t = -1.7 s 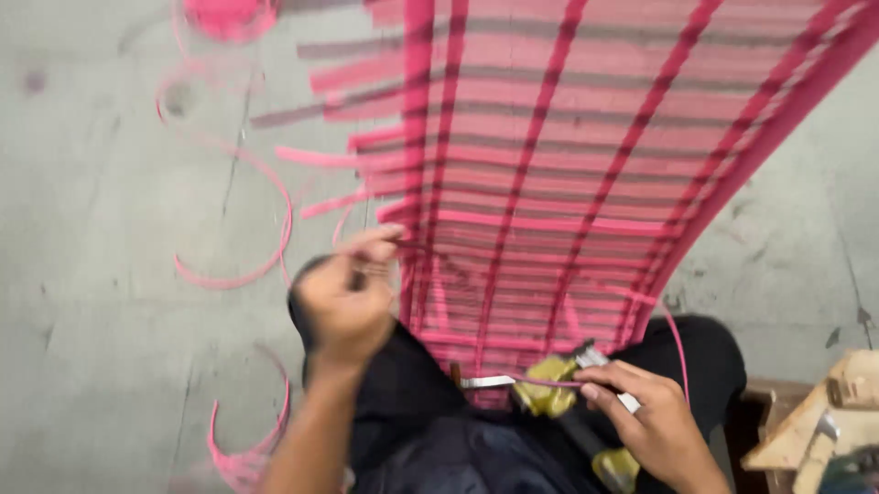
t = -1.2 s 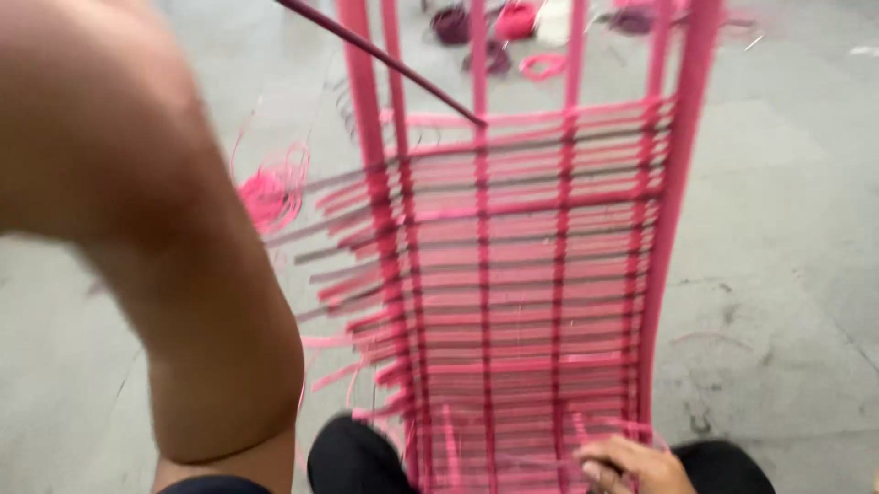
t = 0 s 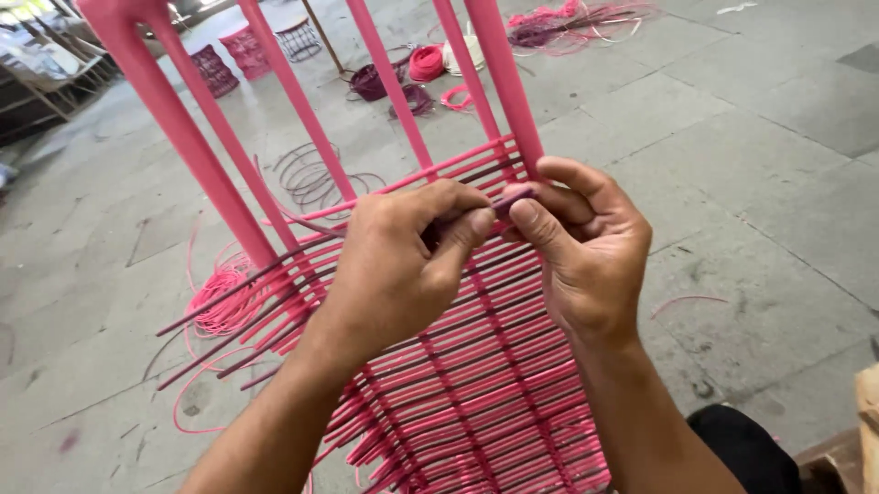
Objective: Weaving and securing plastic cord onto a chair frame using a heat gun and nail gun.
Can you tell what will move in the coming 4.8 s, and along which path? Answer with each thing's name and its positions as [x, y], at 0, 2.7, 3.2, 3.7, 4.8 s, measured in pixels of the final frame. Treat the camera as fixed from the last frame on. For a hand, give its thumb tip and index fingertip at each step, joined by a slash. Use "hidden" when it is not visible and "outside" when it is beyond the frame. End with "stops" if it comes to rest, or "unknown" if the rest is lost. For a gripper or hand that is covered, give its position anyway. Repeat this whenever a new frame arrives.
dark purple plastic cord: [446, 220] [301, 209] [291, 229] [287, 213] [278, 208]
yellow pneumatic nail gun: outside outside outside hidden [531, 210]
left hand: [486, 216]/[490, 205] [428, 162]/[435, 165] [429, 158]/[416, 189] [415, 168]/[413, 175] [402, 158]/[394, 145]

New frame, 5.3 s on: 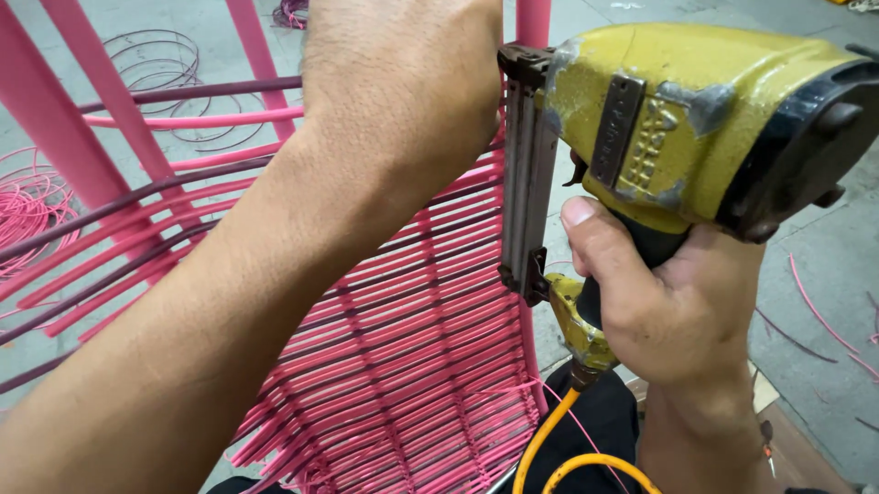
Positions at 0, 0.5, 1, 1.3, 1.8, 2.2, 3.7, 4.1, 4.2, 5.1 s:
dark purple plastic cord: [275, 84] [269, 71] [264, 57] [444, 25] [419, 8] [413, 21] [437, 17] [450, 45] [440, 53] [442, 47]
yellow pneumatic nail gun: [659, 144] [659, 134] [731, 222] [704, 230] [646, 246] [575, 164] [536, 166] [515, 442] hidden hidden
right hand: [578, 202]/[611, 123] [581, 190]/[596, 146] [661, 261]/[679, 246] [644, 264]/[669, 209] [584, 288]/[615, 201] [514, 222]/[561, 128] [474, 231]/[482, 196] [536, 491]/[536, 417] unknown

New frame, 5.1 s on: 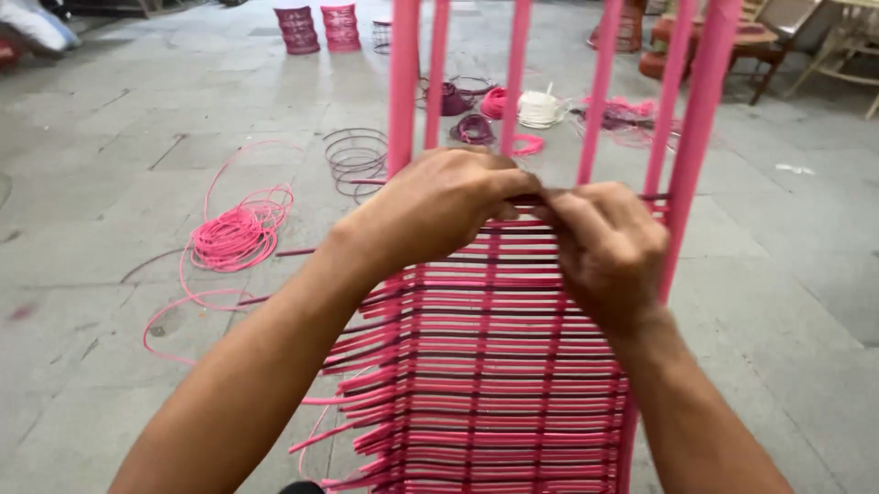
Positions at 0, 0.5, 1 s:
dark purple plastic cord: [529, 196] [492, 202] [459, 189]
left hand: [512, 197]/[534, 174] [384, 258]/[439, 248] [417, 194]/[421, 213]
right hand: [556, 197]/[565, 193] [454, 306]/[458, 295] [478, 197]/[482, 201]

